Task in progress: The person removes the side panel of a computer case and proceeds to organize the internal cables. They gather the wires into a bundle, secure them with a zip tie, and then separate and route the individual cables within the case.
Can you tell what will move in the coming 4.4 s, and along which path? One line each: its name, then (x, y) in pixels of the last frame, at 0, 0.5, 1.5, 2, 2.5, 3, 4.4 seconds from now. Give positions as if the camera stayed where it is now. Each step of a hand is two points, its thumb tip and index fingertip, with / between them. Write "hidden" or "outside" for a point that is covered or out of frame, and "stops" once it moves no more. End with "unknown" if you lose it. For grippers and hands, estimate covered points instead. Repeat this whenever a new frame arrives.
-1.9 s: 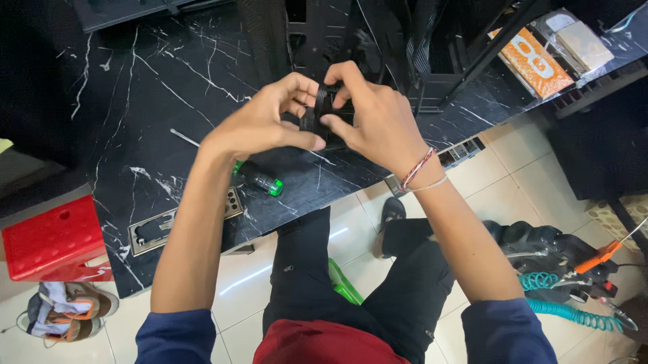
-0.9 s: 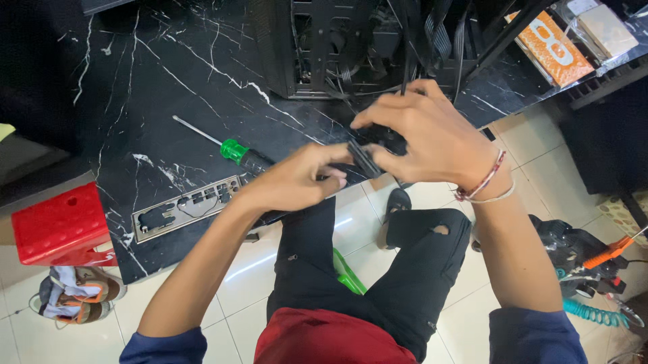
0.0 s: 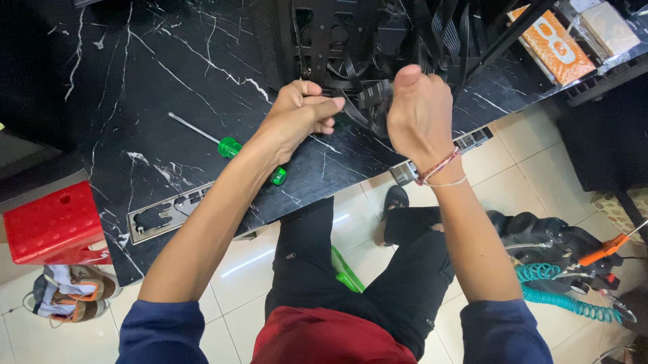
bundle of flat black cables: (371, 107) (347, 116) (341, 125) (347, 130) (348, 134) (341, 127) (344, 130)
left hand: (340, 104)/(322, 92) (338, 105)/(334, 99) (337, 122)/(330, 126) (330, 140)/(338, 137) (333, 138)/(335, 139) (337, 93)/(320, 86) (334, 86)/(318, 87)
right hand: (412, 70)/(393, 115) (327, 137)/(355, 123) (352, 115)/(360, 125) (357, 111)/(368, 118) (347, 108)/(354, 113) (353, 111)/(361, 115) (355, 118)/(364, 123)

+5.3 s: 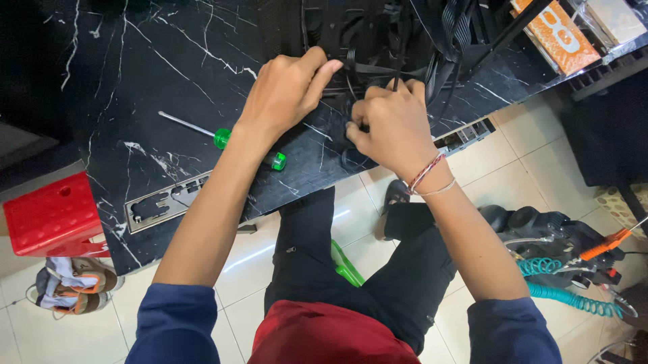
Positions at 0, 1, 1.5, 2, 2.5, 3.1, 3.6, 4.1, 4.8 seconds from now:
bundle of flat black cables: (344, 121) (380, 125) (386, 121) (373, 106) (361, 74) (347, 79) (345, 75) (358, 70) (355, 74)
left hand: (336, 66)/(310, 78) (366, 144)/(335, 155) (378, 124)/(365, 128) (368, 59)/(348, 74) (367, 66)/(353, 81) (329, 65)/(340, 55) (330, 53)/(341, 50) (337, 74)/(349, 30) (346, 51)/(353, 16)
right hand: (352, 122)/(361, 127) (388, 130)/(412, 114) (406, 134)/(423, 132) (404, 116)/(413, 145) (369, 93)/(359, 82) (361, 55)/(355, 46) (358, 53)/(346, 38) (364, 48)/(360, 48) (365, 50)/(359, 55)

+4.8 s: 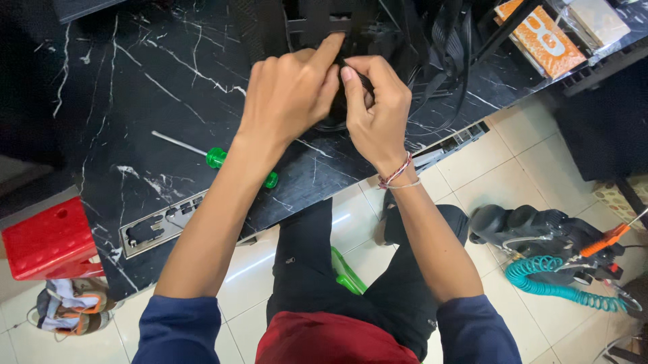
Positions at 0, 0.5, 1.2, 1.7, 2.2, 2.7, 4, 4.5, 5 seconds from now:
left hand: (333, 68)/(338, 35) (334, 59)/(333, 52) (335, 60)/(343, 48) (323, 57)/(311, 51) (320, 58)/(320, 55) (335, 50)/(336, 41) (318, 56)/(312, 62) (329, 56)/(321, 59) (326, 54)/(314, 63)
right hand: (350, 69)/(345, 73) (348, 76)/(343, 71) (348, 74)/(341, 58) (367, 58)/(354, 59) (362, 62)/(352, 66) (361, 74)/(352, 85) (348, 42)/(354, 71) (347, 40)/(360, 68) (334, 64)/(360, 74)

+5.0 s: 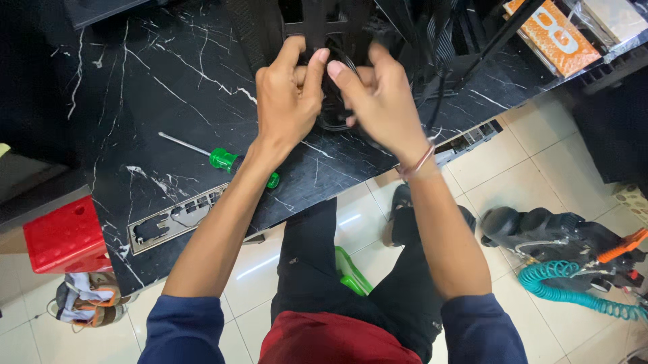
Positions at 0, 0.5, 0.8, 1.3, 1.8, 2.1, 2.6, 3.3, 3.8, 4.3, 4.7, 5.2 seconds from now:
bundle of flat black cables: (334, 91) (331, 93) (332, 90) (330, 89) (334, 93) (332, 96) (332, 104) (341, 108) (343, 111) (346, 105) (338, 87) (336, 88)
left hand: (324, 55)/(311, 64) (320, 56)/(312, 61) (318, 56)/(311, 58) (322, 55)/(326, 57) (321, 59)/(316, 62) (323, 59)/(317, 58) (320, 61)/(316, 59) (316, 56)/(307, 55) (342, 69)/(353, 81) (351, 95)/(345, 104) (330, 76)/(307, 74) (338, 83)/(328, 66)
right hand: (331, 66)/(358, 74) (337, 63)/(344, 52) (343, 51)/(349, 54) (345, 56)/(351, 60) (343, 53)/(335, 51) (343, 42)/(338, 42) (339, 48)/(334, 44) (360, 124)/(359, 114) (344, 140)/(355, 153) (337, 64)/(335, 81) (347, 61)/(349, 66) (342, 57)/(352, 76)

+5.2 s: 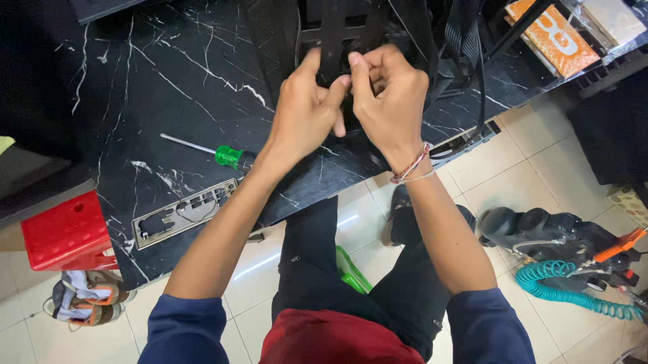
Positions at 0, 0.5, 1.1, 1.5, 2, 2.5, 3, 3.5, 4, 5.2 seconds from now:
bundle of flat black cables: (346, 86) (349, 85) (353, 84) (356, 85) (353, 83) (356, 84) (352, 91) (354, 95) (369, 105) (369, 116)
left hand: (348, 81)/(338, 64) (344, 71)/(333, 82) (344, 66)/(325, 56) (350, 57)/(327, 79) (346, 62)/(328, 81) (343, 63)/(324, 82) (339, 64)/(320, 55) (344, 68)/(349, 62) (342, 65)/(344, 64) (377, 119)/(369, 135)
right hand: (353, 56)/(362, 75) (356, 68)/(363, 81) (362, 74)/(366, 76) (363, 72)/(367, 76) (361, 64)/(362, 69) (377, 78)/(372, 89) (372, 109)/(376, 122) (353, 101)/(384, 131) (367, 121)/(365, 127) (365, 135)/(350, 163)

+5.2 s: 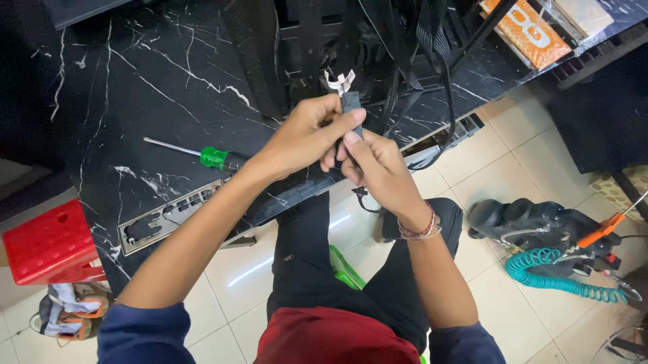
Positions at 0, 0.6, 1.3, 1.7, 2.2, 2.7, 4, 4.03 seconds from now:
bundle of flat black cables: (351, 111) (345, 116) (350, 113) (348, 115) (352, 114) (353, 116) (378, 72) (380, 71)
left hand: (359, 114)/(353, 131) (348, 120)/(348, 133) (349, 117)/(352, 132) (348, 121)/(344, 138) (351, 118)/(353, 134) (350, 121)/(355, 133) (362, 95)/(371, 50) (362, 94)/(369, 48)
right hand: (348, 130)/(335, 159) (347, 137)/(342, 166) (356, 138)/(351, 168) (349, 140)/(346, 173) (356, 139)/(350, 168) (355, 143)/(357, 177) (382, 54)/outside (384, 55)/outside

